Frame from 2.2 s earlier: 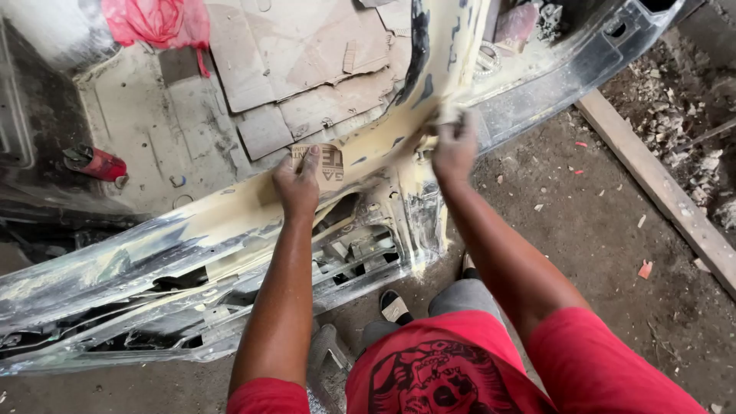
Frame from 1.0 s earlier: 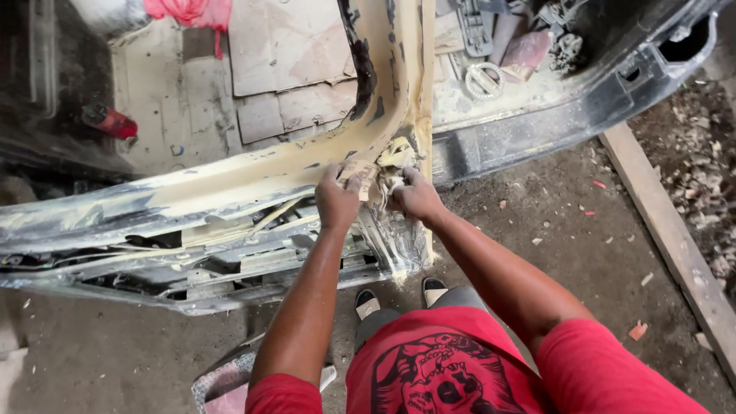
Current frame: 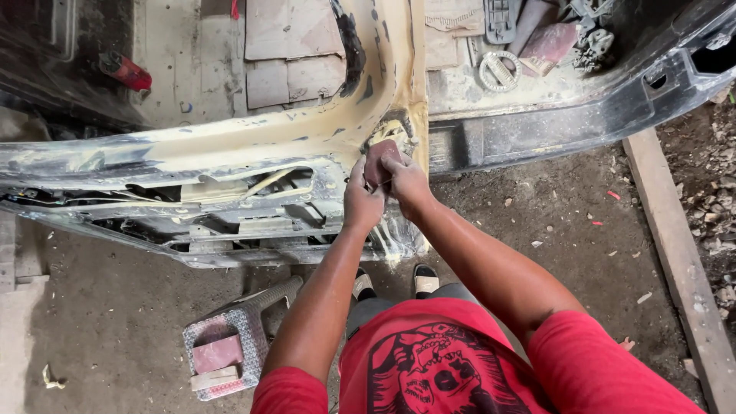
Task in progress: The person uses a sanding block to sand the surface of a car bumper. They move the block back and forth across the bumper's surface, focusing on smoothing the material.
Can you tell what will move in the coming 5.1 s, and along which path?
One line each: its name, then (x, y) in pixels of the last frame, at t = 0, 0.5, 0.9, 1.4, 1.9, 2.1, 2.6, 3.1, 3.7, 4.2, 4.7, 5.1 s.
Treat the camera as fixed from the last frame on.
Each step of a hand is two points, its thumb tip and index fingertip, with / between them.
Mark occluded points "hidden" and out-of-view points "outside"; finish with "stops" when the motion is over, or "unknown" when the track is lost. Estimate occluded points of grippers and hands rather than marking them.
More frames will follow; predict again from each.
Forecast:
folded reddish-brown sandpaper: (382, 160) (389, 146) (372, 141) (367, 139) (386, 130) (370, 144) (362, 147) (378, 138) (380, 138) (348, 159) (386, 134) (364, 142)
crumpled cream rag: (391, 133) (357, 181) (317, 135) (332, 128) (334, 132) (334, 132) (336, 128) (340, 127) (338, 130) (335, 132) (341, 132) (335, 130)
left hand: (386, 184)/(363, 155) (347, 193)/(344, 176) (300, 130)/(297, 121) (321, 125)/(320, 111) (325, 133)/(323, 110) (326, 134)/(322, 111) (328, 131)/(323, 111) (330, 134)/(323, 112) (328, 138)/(324, 120) (327, 138)/(321, 121) (328, 137)/(325, 123) (327, 135)/(322, 114)
right hand: (385, 158)/(377, 158) (391, 147)/(388, 149) (367, 142)/(367, 148) (359, 141)/(356, 145) (380, 130)/(380, 129) (365, 145)/(367, 139) (356, 149)/(359, 141) (370, 136)/(372, 136) (365, 137)/(367, 137) (347, 157)/(349, 157) (374, 134)/(375, 130) (355, 139)/(365, 121)

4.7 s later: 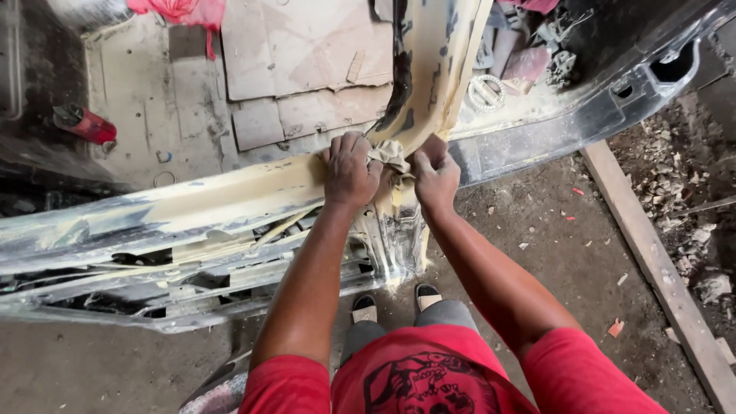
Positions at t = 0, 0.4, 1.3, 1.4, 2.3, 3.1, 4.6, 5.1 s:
folded reddish-brown sandpaper: (431, 151) (414, 162) (422, 151) (414, 159) (413, 161) (409, 167) (429, 147) (425, 145)
right hand: (419, 152)/(417, 149) (406, 160)/(412, 140) (412, 153)/(408, 154) (407, 160)/(406, 154) (405, 167)/(405, 158) (400, 167)/(400, 158) (418, 151)/(416, 147) (413, 147)/(409, 144)

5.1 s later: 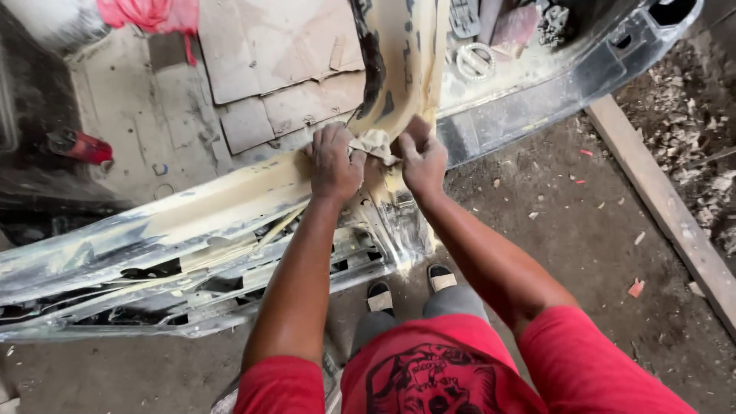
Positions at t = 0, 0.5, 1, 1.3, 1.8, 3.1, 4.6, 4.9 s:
folded reddish-brown sandpaper: (415, 132) (406, 147) (404, 147) (415, 133) (404, 147) (462, 80) (389, 122) (337, 168)
crumpled cream rag: (371, 145) (373, 148) (371, 147) (370, 149) (371, 148) (368, 116) (286, 191) (226, 212)
left hand: (360, 153)/(352, 137) (361, 154)/(354, 140) (360, 152)/(352, 137) (359, 154)/(352, 140) (360, 152)/(353, 138) (358, 126)/(354, 105) (297, 208)/(281, 187) (240, 227)/(218, 208)
right hand: (403, 136)/(399, 133) (396, 150)/(393, 150) (396, 151)/(395, 147) (404, 136)/(398, 137) (395, 154)/(393, 154) (458, 88)/(451, 83) (399, 176)/(374, 128) (346, 176)/(327, 168)

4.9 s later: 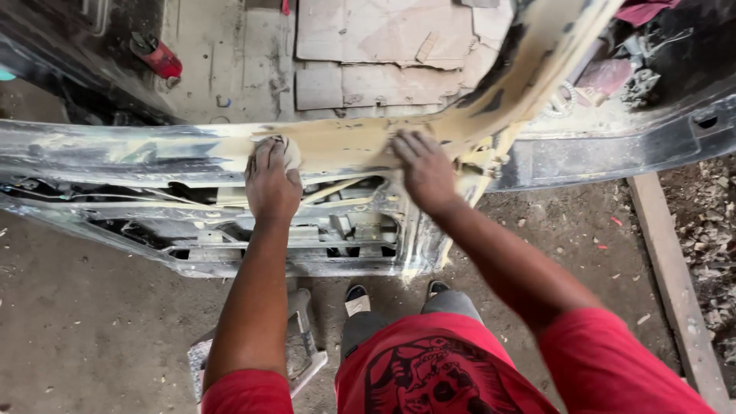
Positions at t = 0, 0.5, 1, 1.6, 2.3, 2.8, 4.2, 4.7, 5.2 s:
folded reddish-brown sandpaper: (404, 144) (406, 139) (370, 141) (375, 142) (429, 144) (372, 147) (369, 150) (414, 145) (388, 148)
crumpled cream rag: (286, 152) (258, 159) (258, 155) (257, 156) (263, 156) (279, 152) (276, 157) (278, 152) (266, 151)
left hand: (293, 170)/(281, 145) (267, 170)/(249, 146) (264, 170)/(254, 145) (263, 171)/(252, 147) (269, 168)/(257, 147) (289, 172)/(278, 147) (281, 164)/(273, 147) (281, 164)/(275, 145) (271, 162)/(264, 143)
right hand: (410, 154)/(393, 142) (411, 149)/(402, 140) (379, 140)/(369, 136) (372, 150)/(367, 138) (435, 161)/(425, 142) (379, 155)/(365, 144) (381, 159)/(360, 144) (419, 162)/(397, 148) (407, 168)/(379, 150)

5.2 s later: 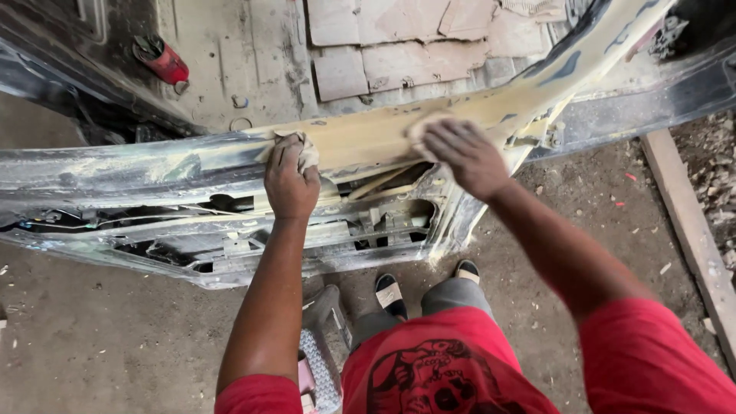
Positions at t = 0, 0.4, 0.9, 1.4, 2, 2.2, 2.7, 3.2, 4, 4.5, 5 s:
folded reddish-brown sandpaper: (430, 135) (339, 146) (340, 141) (390, 151) (377, 145) (345, 151) (329, 145) (352, 149) (357, 153) (329, 154) (343, 150)
right hand: (451, 155)/(422, 138) (356, 175)/(327, 150) (359, 160)/(326, 144) (417, 161)/(386, 150) (391, 160)/(367, 142) (366, 169)/(334, 154) (346, 172)/(320, 154) (351, 165)/(337, 147) (366, 172)/(343, 151) (358, 170)/(325, 153) (356, 170)/(326, 155)

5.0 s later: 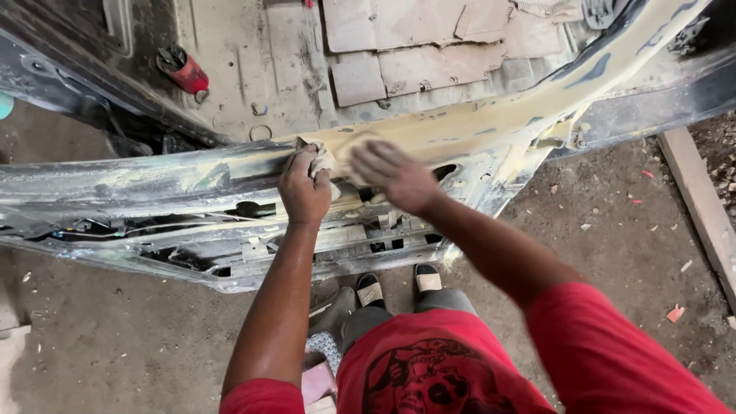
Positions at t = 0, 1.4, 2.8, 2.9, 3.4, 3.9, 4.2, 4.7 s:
folded reddish-brown sandpaper: (362, 155) (383, 148) (449, 144) (405, 152) (451, 144) (440, 144) (377, 157) (559, 105)
crumpled cream rag: (321, 160) (301, 153) (305, 160) (308, 159) (306, 159) (309, 162) (332, 156) (501, 111)
left hand: (320, 168)/(316, 151) (299, 161)/(298, 147) (304, 164)/(301, 151) (306, 163)/(302, 150) (306, 164)/(303, 151) (311, 167)/(303, 156) (335, 161)/(325, 147) (529, 135)/(553, 111)
right hand: (375, 174)/(345, 161) (408, 163)/(377, 150) (462, 156)/(441, 146) (430, 169)/(397, 162) (465, 159)/(442, 146) (463, 155)/(437, 147) (405, 170)/(378, 161) (560, 134)/(559, 112)

